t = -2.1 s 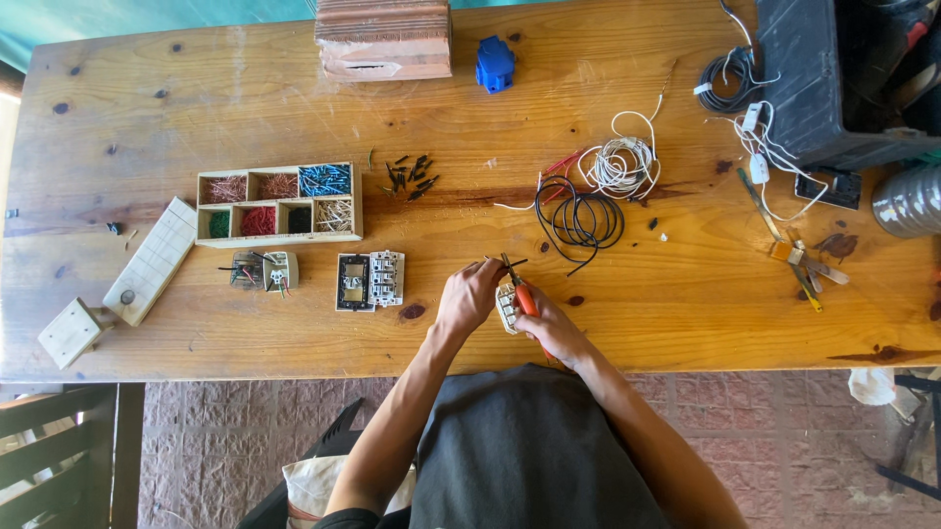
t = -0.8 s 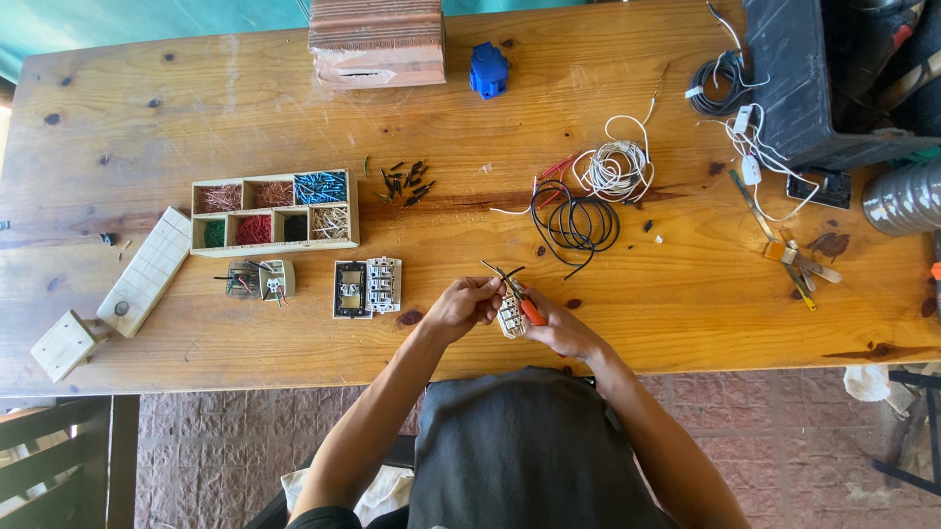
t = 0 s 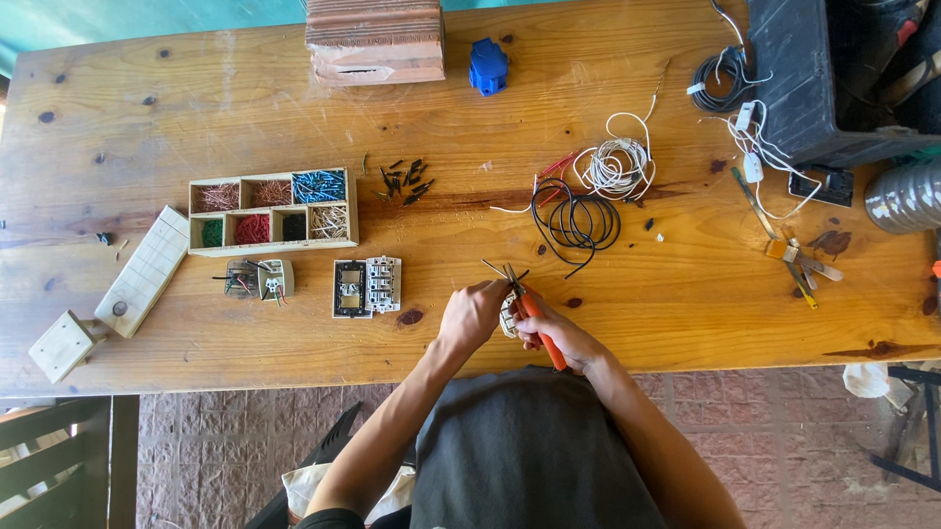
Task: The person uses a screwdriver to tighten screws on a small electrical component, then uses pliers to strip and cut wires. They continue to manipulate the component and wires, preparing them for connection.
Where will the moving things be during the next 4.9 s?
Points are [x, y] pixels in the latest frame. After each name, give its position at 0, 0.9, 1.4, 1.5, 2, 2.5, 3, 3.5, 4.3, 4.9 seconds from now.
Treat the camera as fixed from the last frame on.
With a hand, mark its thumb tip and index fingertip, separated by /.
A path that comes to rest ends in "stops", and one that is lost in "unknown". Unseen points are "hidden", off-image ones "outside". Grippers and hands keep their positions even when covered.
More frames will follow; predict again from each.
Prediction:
orange-handled cutting pliers: [528, 303] [526, 308] [527, 301] [527, 305] [532, 314] [526, 311] [540, 322] [535, 316] [543, 330] [538, 324]
left hand: [503, 291]/[507, 295] [501, 279]/[504, 304] [493, 298]/[507, 295] [494, 294]/[505, 296] [507, 284]/[507, 301] [496, 293]/[502, 290] [511, 294]/[508, 311] [501, 292]/[507, 291] [509, 285]/[502, 321] [506, 287]/[509, 292]
right hand: [514, 325]/[510, 303] [520, 337]/[514, 316] [512, 323]/[510, 315] [510, 327]/[512, 312] [524, 348]/[504, 299] [523, 340]/[508, 314] [535, 344]/[517, 320] [524, 350]/[525, 332] [535, 351]/[527, 332] [532, 345]/[527, 333]

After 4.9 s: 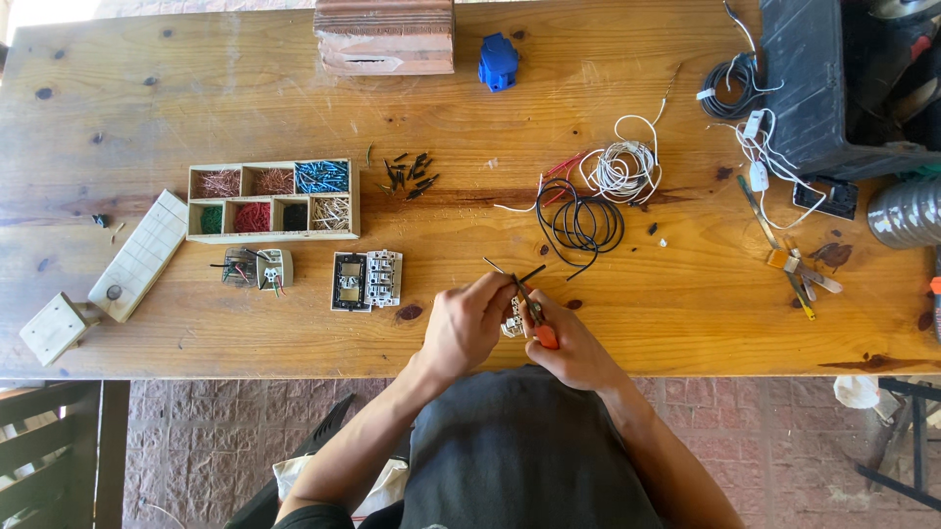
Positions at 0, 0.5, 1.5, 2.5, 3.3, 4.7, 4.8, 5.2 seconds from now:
orange-handled cutting pliers: [540, 326] [545, 326] [539, 332] [531, 329] [529, 329] [528, 343] [531, 341] [529, 328]
short black wire piece: [525, 278] [526, 282] [518, 284] [510, 284] [515, 293] [516, 306] [518, 305] [514, 292]
left hand: [510, 288]/[512, 293] [513, 286]/[517, 311] [505, 294]/[507, 316] [494, 302]/[498, 326] [500, 299]/[497, 334] [499, 309]/[476, 329] [502, 307]/[480, 331] [502, 302]/[499, 303]
right hand: [533, 347]/[528, 334] [537, 349]/[531, 332] [527, 364]/[522, 343] [518, 365]/[510, 338] [516, 367]/[506, 339] [521, 358]/[512, 331] [523, 356]/[518, 326] [514, 358]/[515, 343]

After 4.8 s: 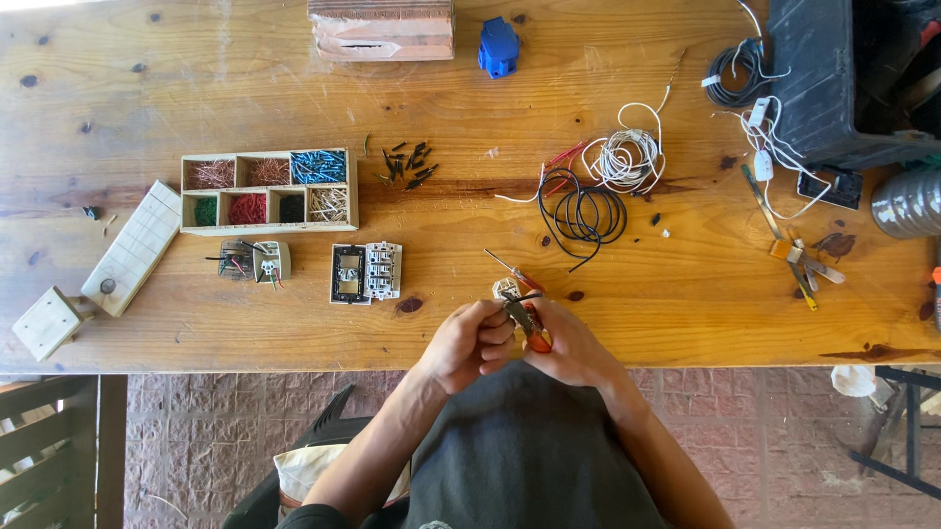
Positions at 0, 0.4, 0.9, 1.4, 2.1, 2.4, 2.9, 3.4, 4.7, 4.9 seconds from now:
orange-handled cutting pliers: [534, 334] [532, 321] [534, 333] [534, 334] [535, 332] [536, 336] [535, 328] [574, 321] [538, 337] [538, 337]
left hand: [504, 300]/[482, 325] [505, 295]/[501, 295] [507, 302]/[493, 328] [502, 291]/[492, 336] [502, 295]/[505, 323] [503, 292]/[502, 317] [505, 300]/[502, 303] [503, 294]/[510, 314] [509, 303]/[508, 327] [508, 302]/[508, 326]
right hand: [525, 349]/[520, 318] [517, 352]/[517, 336] [520, 365]/[511, 342] [521, 362]/[505, 335] [522, 359]/[521, 340] [521, 360]/[521, 343] [523, 354]/[524, 338] [551, 350]/[547, 328] [523, 361]/[511, 331] [523, 361]/[514, 337]

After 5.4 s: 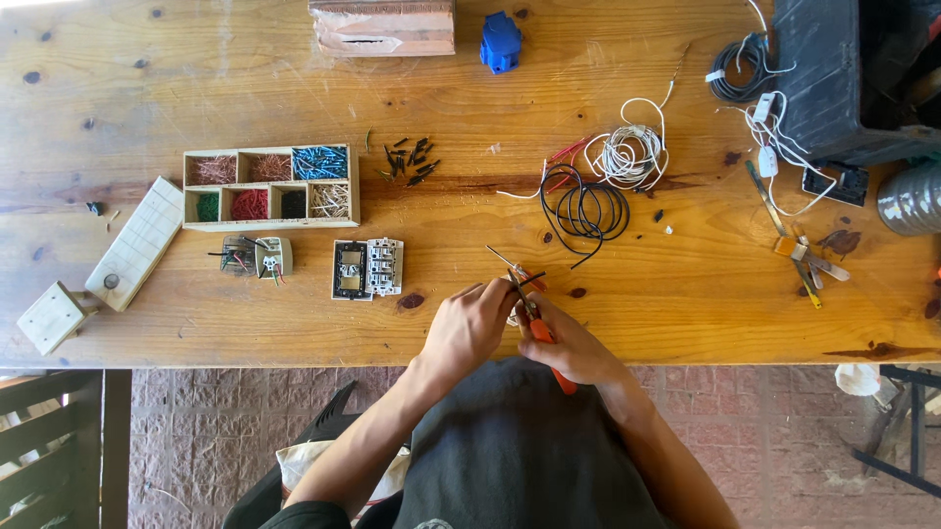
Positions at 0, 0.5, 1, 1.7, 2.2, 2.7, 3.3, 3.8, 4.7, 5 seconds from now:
orange-handled cutting pliers: [537, 322] [540, 337] [545, 339] [559, 335] [571, 306] [579, 325] [585, 351] [601, 342] [590, 337] [596, 343]
short black wire piece: [525, 281] [526, 297] [531, 302] [519, 281] [523, 310] [530, 330] [536, 358] [541, 327] [547, 347] [546, 334]
left hand: [514, 297]/[506, 301] [512, 304]/[514, 329] [519, 304]/[515, 331] [503, 296]/[510, 316] [514, 317]/[513, 336] [520, 329]/[516, 356] [527, 358]/[538, 388] [532, 335]/[533, 317] [539, 353]/[550, 358] [534, 339]/[535, 335]
right hand: [520, 347]/[520, 330] [530, 355]/[517, 331] [532, 352]/[518, 332] [533, 364]/[527, 332] [529, 306]/[525, 294] [546, 320]/[534, 317] [559, 347]/[544, 357] [561, 322]/[556, 329] [561, 328]/[556, 352] [552, 348]/[549, 335]

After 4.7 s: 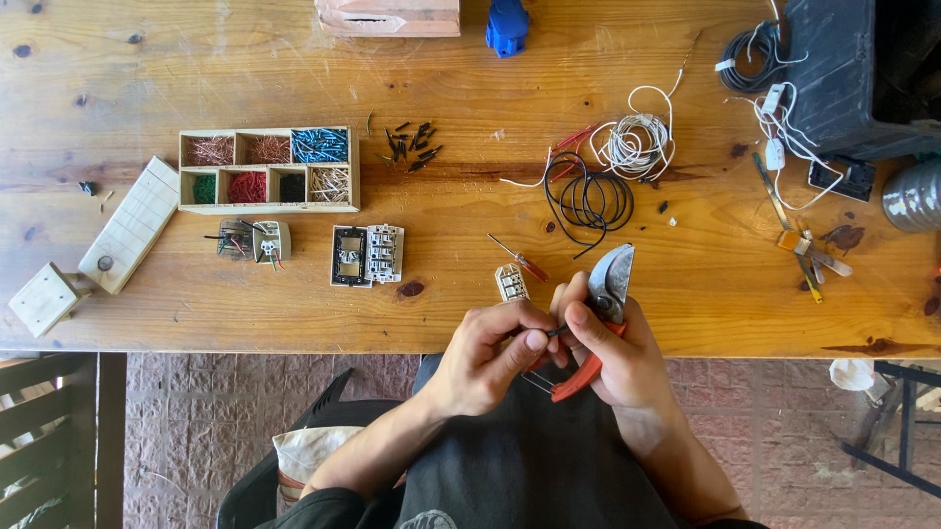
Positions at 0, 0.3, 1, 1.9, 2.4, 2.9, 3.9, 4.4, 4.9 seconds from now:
orange-handled cutting pliers: [600, 323] [604, 329] [544, 366] [543, 309] [551, 318] [566, 315] [549, 311] [549, 316] [550, 322]
short black wire piece: [556, 332] [554, 319] [538, 266] [533, 259] [532, 265] [521, 272] [537, 264] stops
left hand: [548, 338]/[559, 344] [543, 324]/[543, 320] [521, 283]/[524, 271] [515, 269]/[513, 269] [517, 275]/[509, 274] [515, 279]/[512, 272] [524, 273]/[516, 272] [523, 275]/[515, 281] [523, 283]/[515, 290]
right hand: [570, 314]/[564, 338] [560, 333]/[556, 321] [544, 401]/[505, 351] [523, 338]/[523, 319] [539, 356]/[523, 341] [572, 343]/[532, 330] [534, 346]/[529, 332] [533, 352]/[532, 335] [528, 351]/[538, 341]

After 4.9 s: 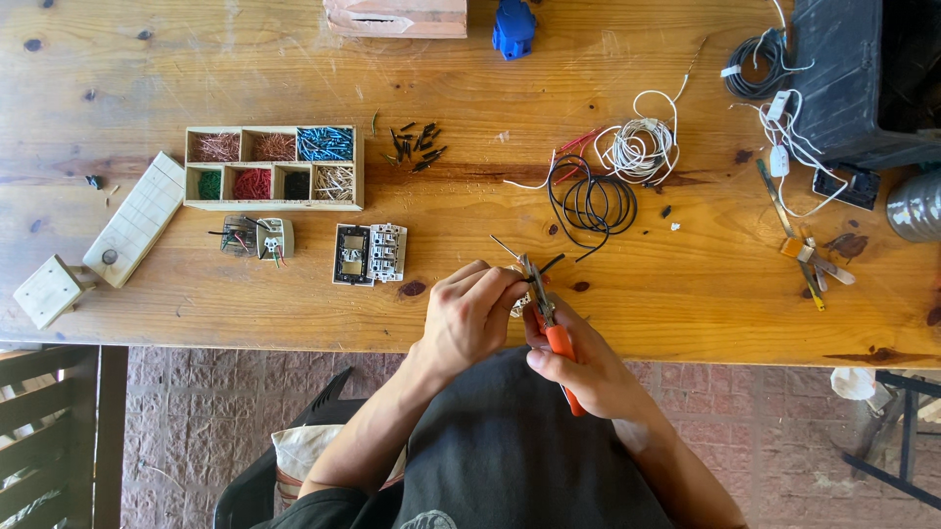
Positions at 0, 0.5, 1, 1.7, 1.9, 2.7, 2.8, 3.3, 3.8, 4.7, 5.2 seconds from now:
orange-handled cutting pliers: [551, 325] [550, 329] [548, 319] [543, 317] [538, 305] stops
short black wire piece: [541, 270] [539, 276] [539, 267] [531, 267] [526, 259] [521, 260] [520, 260] [522, 256] [515, 260] stops
left hand: [525, 285]/[517, 291] [513, 273]/[508, 324] [518, 278]/[523, 271] [516, 269]/[507, 297] [510, 261]/[509, 281] [503, 267]/[506, 290] [502, 266]/[505, 291] [501, 267]/[511, 271] [486, 281]/[507, 290] [495, 284]/[482, 302] [488, 281]/[492, 299]
right hand: [529, 353]/[539, 343] [525, 357]/[531, 345] [522, 347]/[530, 341] [522, 342]/[533, 335] [521, 326]/[525, 317] [516, 331]/[513, 316] [516, 330]/[513, 316] [523, 325]/[525, 313] [521, 326]/[521, 311] [523, 334]/[522, 322] [523, 332]/[525, 321]

